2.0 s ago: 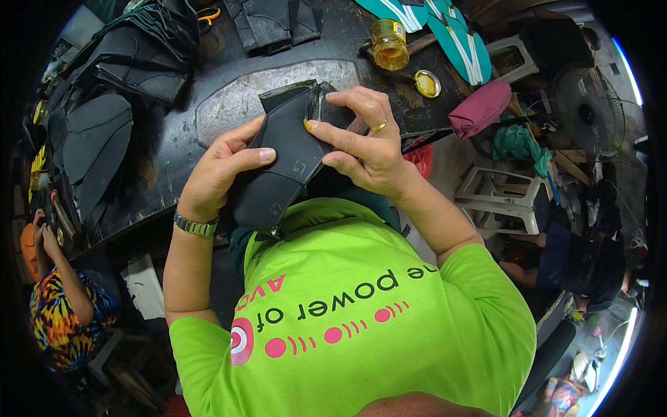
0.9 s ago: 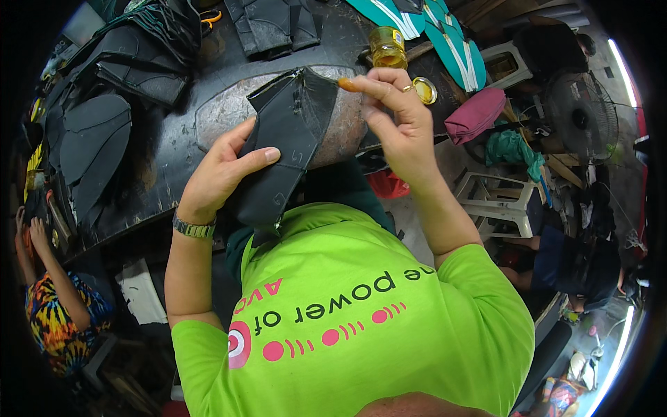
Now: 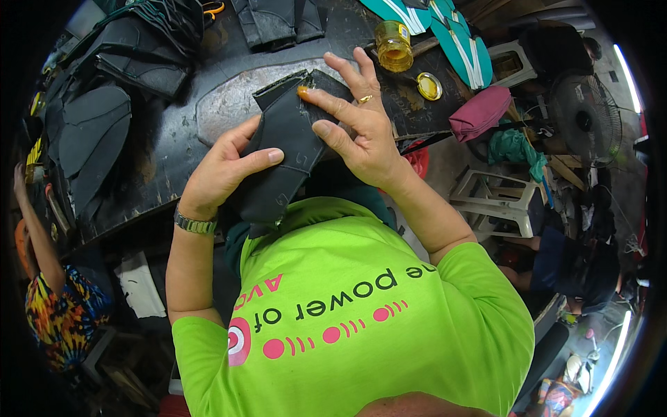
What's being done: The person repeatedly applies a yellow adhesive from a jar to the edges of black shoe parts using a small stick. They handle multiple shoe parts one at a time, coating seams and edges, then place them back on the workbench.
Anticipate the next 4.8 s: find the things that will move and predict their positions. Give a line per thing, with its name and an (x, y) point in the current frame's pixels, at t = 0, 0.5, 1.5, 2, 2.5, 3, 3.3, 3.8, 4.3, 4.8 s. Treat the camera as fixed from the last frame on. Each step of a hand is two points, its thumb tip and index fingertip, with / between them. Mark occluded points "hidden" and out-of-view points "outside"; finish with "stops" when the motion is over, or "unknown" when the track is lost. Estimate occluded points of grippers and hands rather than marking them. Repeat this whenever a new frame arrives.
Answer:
black shoe upper: (286, 146) (280, 143) (268, 131) (272, 123) (266, 120) (262, 120) (260, 118) (257, 119) (258, 116) (267, 110)
left hand: (282, 151)/(286, 118) (269, 149)/(276, 117) (301, 153)/(294, 163) (299, 138)/(298, 151) (297, 134)/(305, 140) (287, 137)/(300, 135) (289, 129)/(291, 142) (278, 128)/(300, 126) (276, 122)/(297, 119) (305, 103)/(319, 101)
right hand: (316, 128)/(305, 97) (318, 163)/(307, 136) (361, 91)/(363, 61) (386, 88)/(393, 67) (349, 129)/(329, 102) (343, 130)/(318, 108) (345, 143)/(318, 130) (356, 155)/(334, 156) (358, 162)/(333, 174) (346, 121)/(380, 72)

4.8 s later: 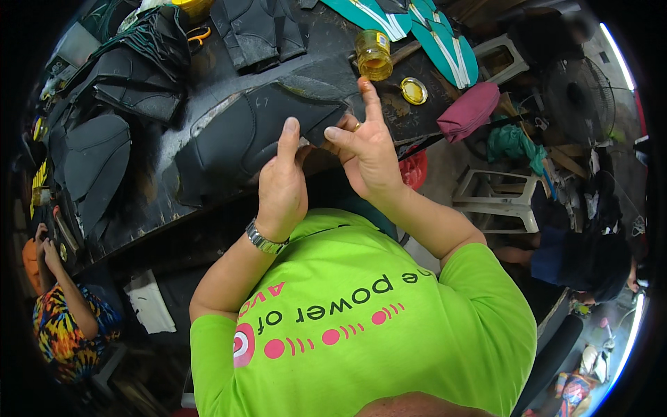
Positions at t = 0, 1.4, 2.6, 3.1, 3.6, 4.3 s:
black shoe upper: (255, 130) (212, 156) (214, 165) (223, 145) (214, 146) (165, 124)
left hand: (289, 122)/(304, 118) (211, 130)/(216, 100) (216, 168)/(226, 133) (218, 173)/(230, 131) (206, 169)/(219, 129) (158, 95)/(165, 75)
right hand: (329, 135)/(362, 83) (377, 99)/(381, 68) (315, 143)/(300, 107) (288, 147)/(271, 105) (288, 161)/(254, 138) (220, 200)/(226, 110)

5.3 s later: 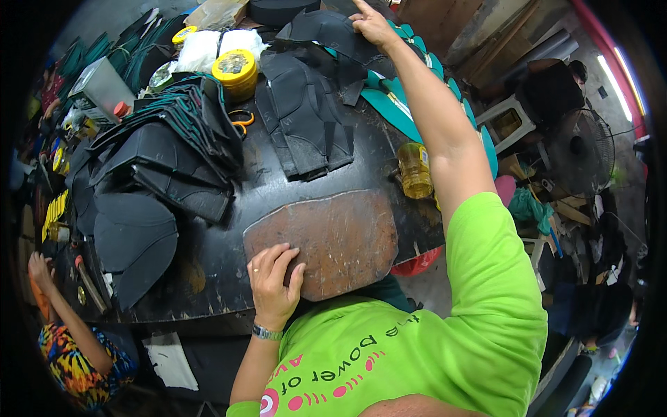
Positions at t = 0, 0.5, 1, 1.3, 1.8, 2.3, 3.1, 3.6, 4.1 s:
black shoe upper: (325, 40) (354, 55) (354, 55) (354, 55) (354, 55) hidden hidden hidden hidden
black shoe upper: (297, 113) (297, 113) (289, 114) (268, 159) (265, 255) (271, 260) (288, 266) (283, 258) (282, 257)
left hand: (301, 266)/(293, 253) (301, 268)/(293, 254) (295, 259)/(290, 247) (302, 273)/(277, 239) (277, 255)/(290, 244) (289, 258)/(293, 245) (301, 271)/(318, 256) (312, 264)/(328, 254) (309, 266)/(325, 251)
right hand: (357, 28)/outside (310, 58)/(329, 21) (291, 100)/(312, 54) (295, 173)/(312, 95) (374, 236)/(370, 221) (404, 194)/(408, 179) (347, 268)/(351, 223) (359, 246)/(341, 236) (351, 250)/(331, 243)

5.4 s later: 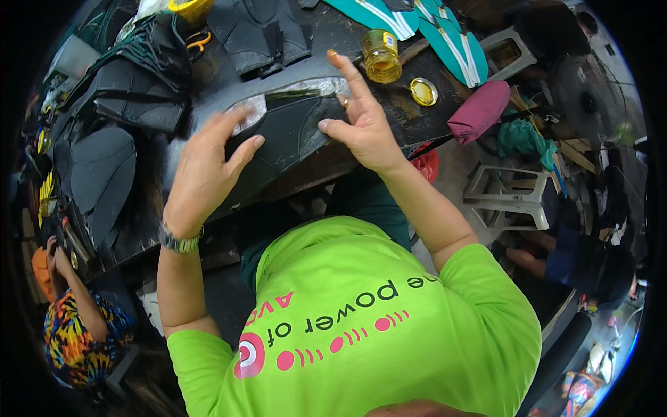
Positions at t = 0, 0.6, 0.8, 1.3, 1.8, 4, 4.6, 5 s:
black shoe upper: (276, 141) (270, 156) (271, 158) (271, 161) (272, 162) (213, 124) (260, 129) (263, 133)
left hand: (255, 133)/(249, 118) (259, 139)/(250, 140) (261, 145)/(249, 145) (264, 147)/(245, 142) (264, 148)/(246, 140) (229, 159)/(219, 112) (300, 150)/(300, 144) (295, 145)/(305, 147)
right hand: (320, 127)/(333, 54) (376, 98)/(383, 82) (379, 110)/(378, 101) (311, 114)/(290, 105) (316, 123)/(290, 113) (288, 151)/(302, 56) (381, 91)/(385, 72) (394, 102)/(387, 83)

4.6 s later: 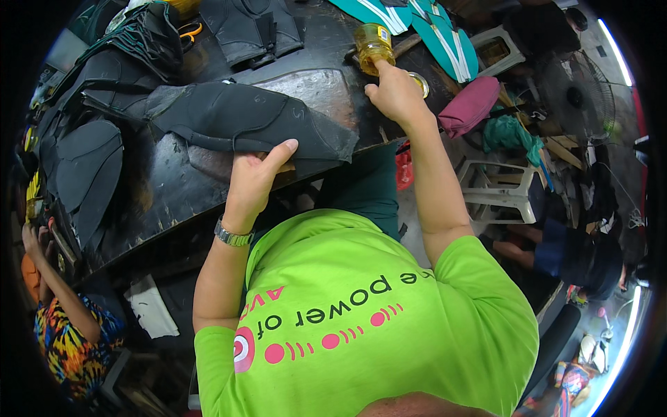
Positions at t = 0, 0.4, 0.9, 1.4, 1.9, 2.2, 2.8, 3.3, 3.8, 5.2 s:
black shoe upper: (250, 121) (254, 125) (258, 128) (254, 130) (259, 130) (257, 130) (263, 130) (272, 130) (260, 139) (229, 102)
left hand: (291, 142)/(291, 137) (287, 138)/(296, 140) (286, 141)/(305, 137) (282, 139)/(297, 154) (287, 140)/(302, 146) (286, 142)/(298, 145) (289, 133)/(303, 139) (275, 152)/(268, 126) (263, 160)/(255, 128) (235, 129)/(215, 100)
right hand: (372, 85)/(376, 66) (386, 95)/(379, 76) (342, 132)/(324, 110) (340, 137)/(317, 117) (347, 155)/(325, 149) (349, 167)/(335, 168) (356, 146)/(390, 77) (327, 122)/(345, 60) (380, 88)/(374, 64) (362, 98)/(359, 74)

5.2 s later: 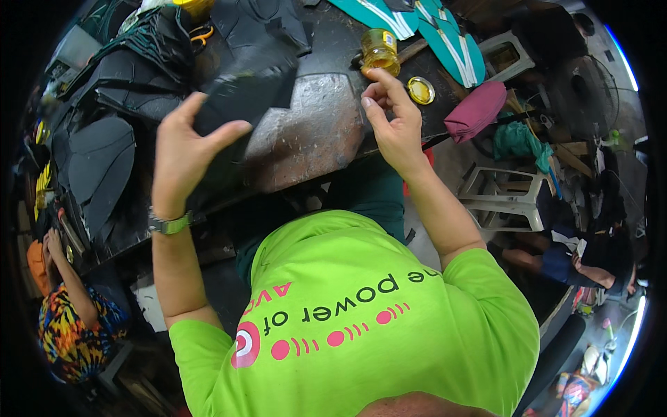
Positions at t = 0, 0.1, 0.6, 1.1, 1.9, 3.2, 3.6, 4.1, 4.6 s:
black shoe upper: (238, 104) (223, 89) (263, 77) (293, 22) (262, 39) outside outside outside outside
black shoe upper: (261, 19) (261, 19) (261, 19) (261, 19) (261, 19) (261, 19) (261, 19) (261, 19) (234, 19)
left hand: (243, 130)/(225, 103) (223, 117)/(213, 84) (255, 107)/(255, 94) (261, 69)/(258, 53) (243, 67)/(247, 51) (278, 148)/(263, 122) (279, 149)/(259, 123) (281, 145)/(264, 120) (279, 139)/(265, 117)
right hand: (367, 102)/(364, 79) (370, 95)/(372, 73) (376, 90)/(379, 79) (370, 76)/(378, 20) (335, 100)/(315, 72) outside outside outside (251, 34)/outside

